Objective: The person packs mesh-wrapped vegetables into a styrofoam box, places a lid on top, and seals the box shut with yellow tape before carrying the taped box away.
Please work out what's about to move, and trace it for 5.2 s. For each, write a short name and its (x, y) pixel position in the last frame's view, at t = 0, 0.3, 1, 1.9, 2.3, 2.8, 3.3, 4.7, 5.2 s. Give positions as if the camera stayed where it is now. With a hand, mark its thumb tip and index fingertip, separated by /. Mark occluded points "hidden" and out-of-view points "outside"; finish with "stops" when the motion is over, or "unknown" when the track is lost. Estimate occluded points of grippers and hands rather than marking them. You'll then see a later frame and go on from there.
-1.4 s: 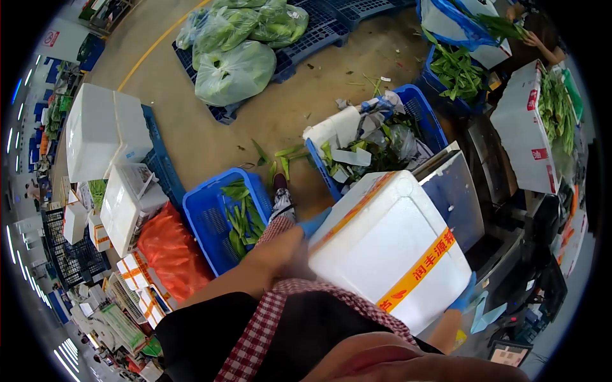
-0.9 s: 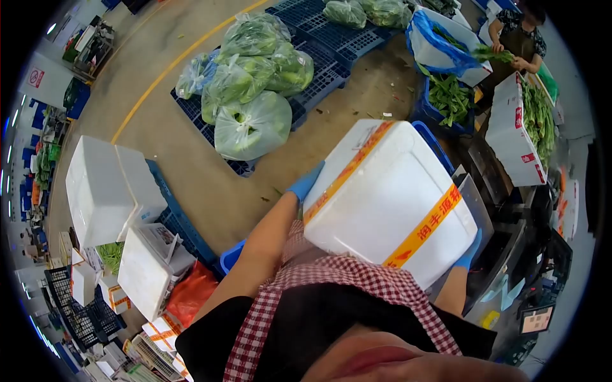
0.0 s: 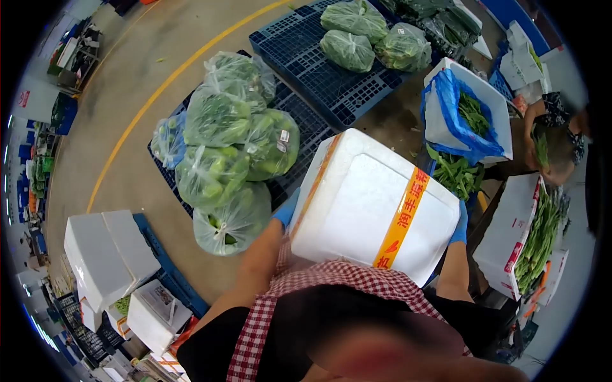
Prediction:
white styrofoam box with yellow tape: (375, 208) (390, 180) (359, 128) (337, 91) (347, 82) stops
left hand: (309, 189)/(319, 191) (331, 143)/(340, 150) (309, 114)/(318, 118) (291, 69)/(297, 71) (351, 133)/(350, 135) (281, 75)/(278, 71) (380, 141)/(376, 140) (372, 318)/(373, 317) (383, 368)/(380, 366)
right hand: (462, 202)/(448, 196) (470, 183)/(457, 179) (412, 88)/(405, 93) (386, 79)/(384, 82) (401, 183)/(401, 189) (500, 381)/outside (259, 287)/(255, 285) outside/(269, 381) outside

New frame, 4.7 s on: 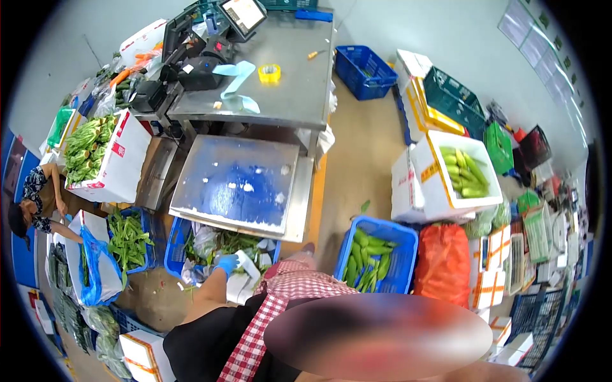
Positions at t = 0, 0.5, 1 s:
left hand: (239, 261)/(239, 259) (277, 192)/(281, 193) (349, 95)/(348, 98)
right hand: (399, 294)/(397, 294) (396, 198)/(394, 198) (412, 120)/(409, 121)

